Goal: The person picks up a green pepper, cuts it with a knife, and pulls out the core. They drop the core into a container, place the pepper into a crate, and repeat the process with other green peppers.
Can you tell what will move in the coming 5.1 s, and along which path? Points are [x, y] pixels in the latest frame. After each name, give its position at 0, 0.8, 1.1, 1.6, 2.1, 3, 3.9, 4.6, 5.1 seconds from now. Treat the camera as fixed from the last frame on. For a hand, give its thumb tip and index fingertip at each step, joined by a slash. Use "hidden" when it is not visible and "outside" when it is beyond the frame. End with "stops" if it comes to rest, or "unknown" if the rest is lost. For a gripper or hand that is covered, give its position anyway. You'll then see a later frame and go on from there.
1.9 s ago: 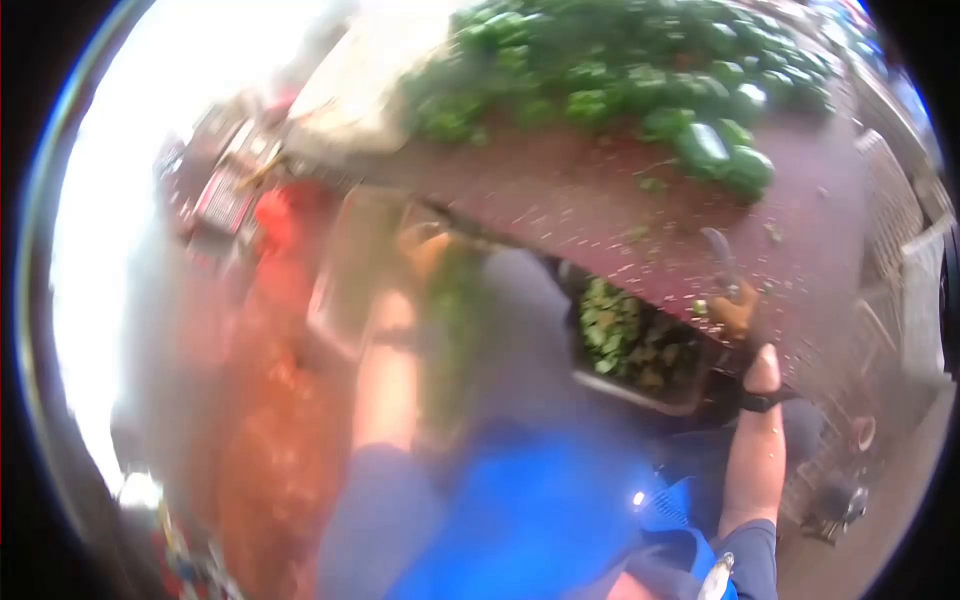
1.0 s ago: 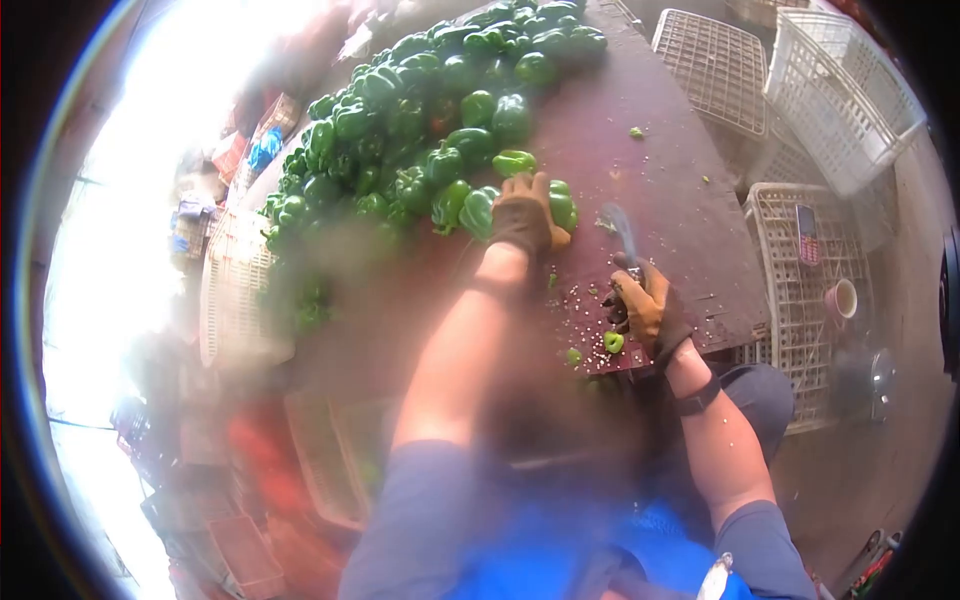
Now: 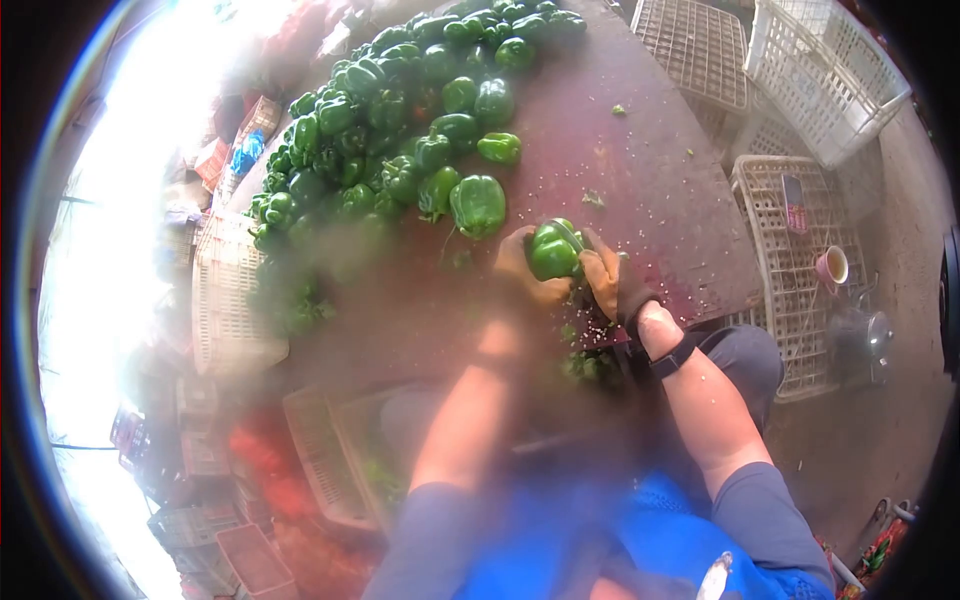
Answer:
curved knife: [585, 243] [575, 246] [592, 225] [590, 226] [558, 233] hidden hidden [575, 230] [590, 224]
green bell pepper: [554, 249] [563, 267] [563, 266] [557, 276] [539, 288] [548, 255] stops
left hand: [571, 277]/[534, 232] [578, 285]/[554, 251] [564, 276]/[545, 250] [521, 274]/[529, 249] [519, 329]/[515, 295] [556, 292]/[544, 267] [553, 280]/[548, 274] [554, 285]/[548, 277] [550, 275]/[546, 266]
right hand: [586, 253]/[590, 233] [579, 302]/[571, 255] [579, 285]/[577, 245] [572, 281]/[582, 241] [551, 287]/[557, 251] [561, 275]/[578, 229] [549, 272]/[562, 230] [555, 261]/[571, 236] [569, 261]/[569, 239]

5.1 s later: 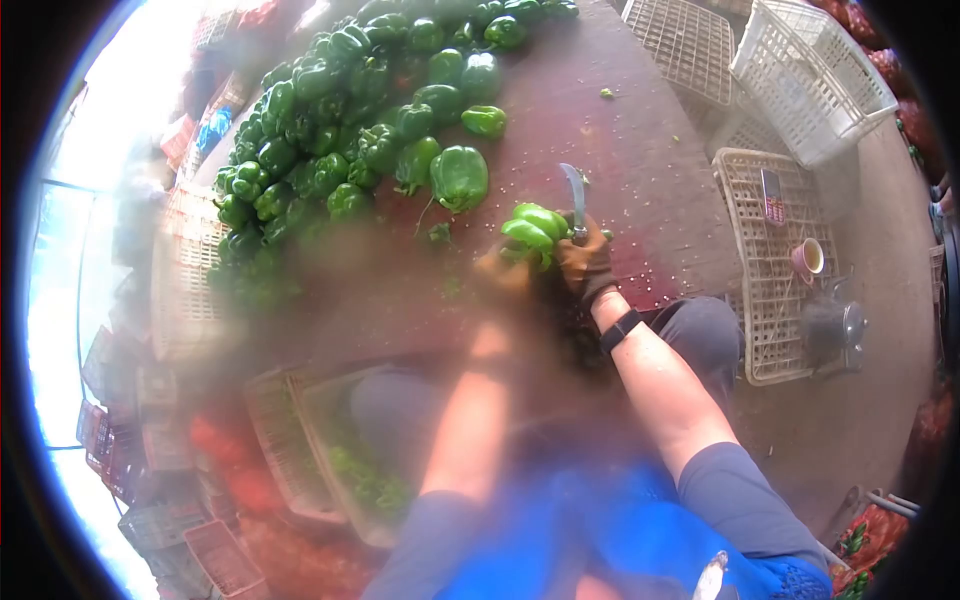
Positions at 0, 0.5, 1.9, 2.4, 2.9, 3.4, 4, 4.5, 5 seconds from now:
curved knife: [578, 199] [572, 201] [570, 202] [554, 233] [567, 177] [607, 163] [654, 157] [668, 158] [675, 163]
green bell pepper: [534, 232] [528, 239] [530, 247] [507, 288] [300, 406] [379, 471] hidden hidden hidden
left hand: [536, 248]/[532, 239] [521, 238]/[518, 232] [552, 302]/[544, 285] [492, 285]/[497, 263] [300, 437]/[285, 392] [342, 485]/[340, 481] [453, 401]/[475, 348] [819, 564]/[857, 518] [856, 558]/[871, 530]
right hand: [554, 235]/[555, 214] [555, 240]/[554, 217] [555, 246]/[550, 221] [548, 260]/[530, 232] [551, 245]/[525, 208] [581, 226]/[566, 198] [631, 218]/[615, 194] [653, 217]/[643, 197] [662, 216]/[657, 200]

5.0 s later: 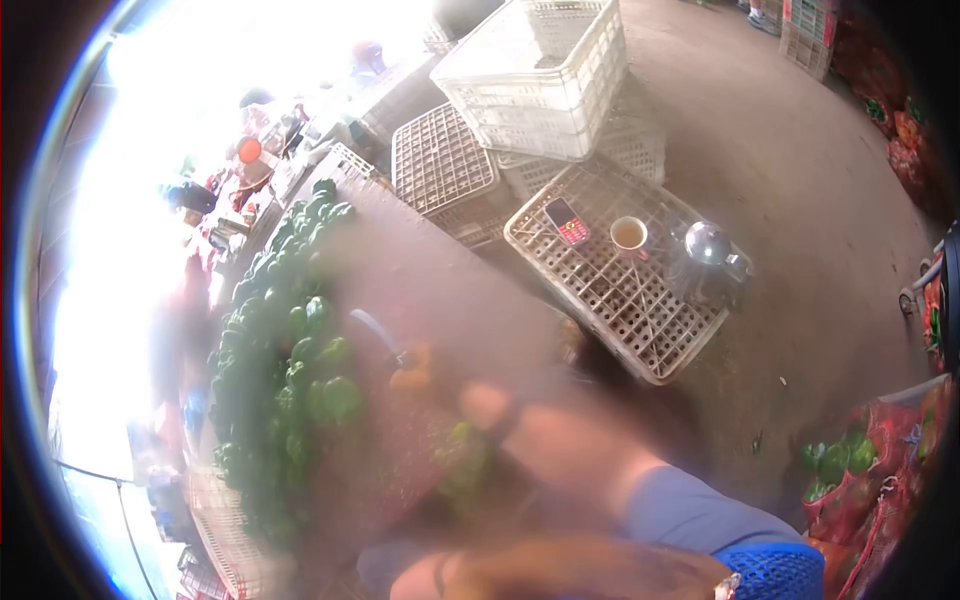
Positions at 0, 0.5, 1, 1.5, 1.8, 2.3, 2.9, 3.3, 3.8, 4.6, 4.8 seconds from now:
curved knife: [384, 337] [397, 326] [403, 325] [408, 324] [396, 330] [393, 331] [382, 352] [399, 443] [424, 501] [453, 485] [411, 469]
green bell pepper with blemish: [318, 317] [318, 317] [318, 317] [318, 317] [318, 317] [318, 310] [375, 410] [364, 484] [429, 523] [412, 533] [397, 499]
left hand: outside/[695, 553] [690, 577]/[788, 480] [780, 460]/[786, 373] [410, 398]/[407, 365] [343, 350]/[319, 344] [330, 314]/[303, 309] [369, 432]/[353, 398] [366, 488]/[363, 464] [418, 523]/[424, 498] [417, 542]/[407, 513] [419, 504]/[379, 489]
right hand: [395, 380]/[394, 368] [410, 369]/[407, 359] [414, 360]/[411, 352] [409, 357]/[408, 347] [395, 368]/[397, 355] [396, 370]/[397, 354] [382, 381]/[390, 388] [392, 457]/[383, 441] [441, 493]/[435, 491] [462, 492]/[462, 491] [428, 491]/[429, 489]

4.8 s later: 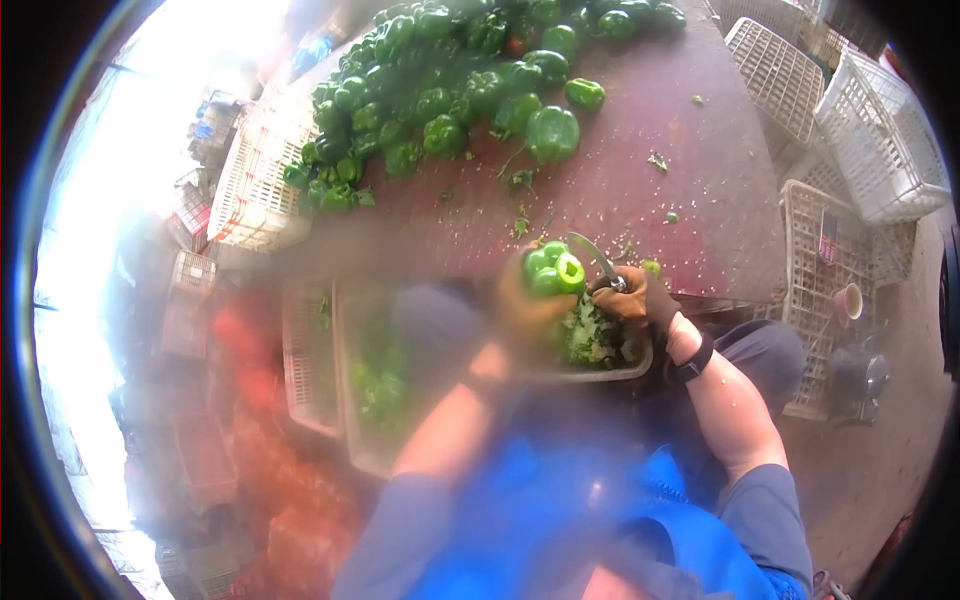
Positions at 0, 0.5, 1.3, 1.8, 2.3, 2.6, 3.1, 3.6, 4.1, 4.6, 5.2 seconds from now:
curved knife: [600, 261] [604, 242] [602, 258] [632, 224] [645, 211] [634, 220] [615, 237] [594, 279] [584, 258] [571, 293] [628, 216]
green bell pepper with blemish: [552, 273] [588, 249] [552, 225] [601, 247] [599, 248] [604, 250] [567, 262] [539, 265] [388, 264] hidden hidden
left hand: [572, 299]/[542, 246] [612, 267]/[571, 226] [549, 213]/[547, 208] [601, 251]/[602, 232] [581, 257]/[593, 233] [619, 282]/[583, 226] [593, 287]/[560, 227] [555, 263]/[548, 235] [390, 255]/[384, 236] [348, 323]/[348, 327] [558, 130]/[529, 133]
right hand: [595, 296]/[592, 293] [601, 282]/[600, 276] [600, 293]/[603, 291] [605, 266]/[603, 245] [619, 257]/[610, 253] [610, 250]/[607, 245] [593, 278]/[593, 224] [591, 314]/[572, 230] [592, 309]/[573, 265] [577, 322]/[576, 298] [627, 243]/[627, 233]

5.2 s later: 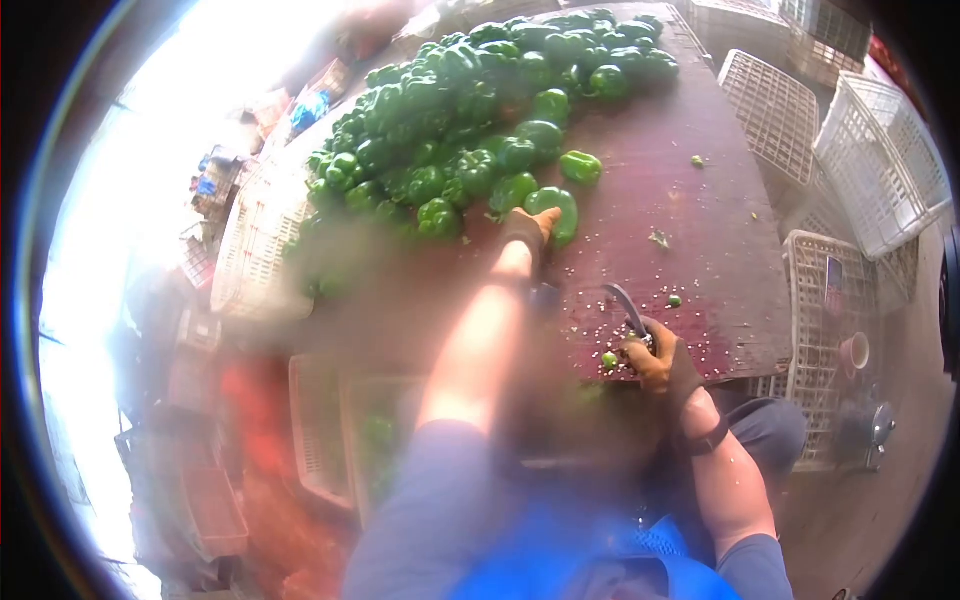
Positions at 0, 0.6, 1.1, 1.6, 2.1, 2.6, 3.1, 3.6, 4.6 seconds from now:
curved knife: [629, 312] [635, 280] [616, 319] [659, 300] [680, 287] [674, 284] [622, 336] [594, 358] [570, 378]
green bell pepper with long stem: [550, 214] [609, 297] [578, 293] [613, 321] [615, 317] [628, 337] [572, 320] [340, 375] hidden
left hand: [555, 213]/[525, 214] [619, 321]/[596, 283] [582, 298]/[569, 286] [613, 331]/[617, 311] [609, 339]/[612, 319] [642, 362]/[615, 331] [582, 327]/[589, 313] [353, 380]/[353, 370] [347, 441]/[339, 435]
right hand: [628, 343]/[628, 328] [648, 303]/[639, 288] [622, 343]/[622, 324] [627, 347]/[627, 334] [644, 336]/[635, 332] [638, 321]/[634, 311] [609, 386]/[621, 310] [590, 403]/[589, 381] [575, 407]/[573, 391]

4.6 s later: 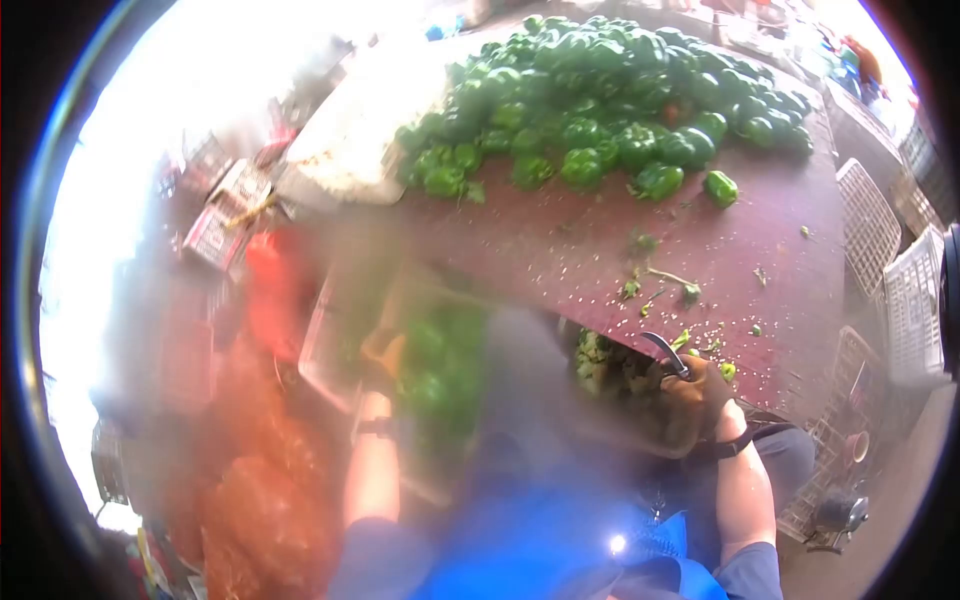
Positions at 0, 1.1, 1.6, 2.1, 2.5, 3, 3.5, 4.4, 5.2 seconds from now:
curved knife: [669, 354] [731, 299] [757, 306] [779, 310] [793, 315] [806, 327] [772, 315] [770, 326] hidden
large lobed green bell pepper: [636, 145] [633, 174] [711, 272] [745, 312] [749, 305] [720, 302] [743, 316] [722, 323] [730, 329]
left hand: [401, 337]/[394, 328] [641, 197]/[621, 169] [710, 304]/[714, 266] [745, 353]/[754, 309] [736, 327]/[744, 306] [724, 301]/[734, 284] [741, 339]/[750, 308] [712, 306]/[730, 308] [725, 314]/[734, 304]
right hand: [666, 382]/[664, 368] [735, 338]/[730, 325] [749, 332]/[748, 310] [745, 343]/[762, 311] [754, 342]/[772, 316] [777, 344]/[770, 328] [747, 349]/[749, 327] [750, 348]/[763, 311] [741, 346]/[738, 336]

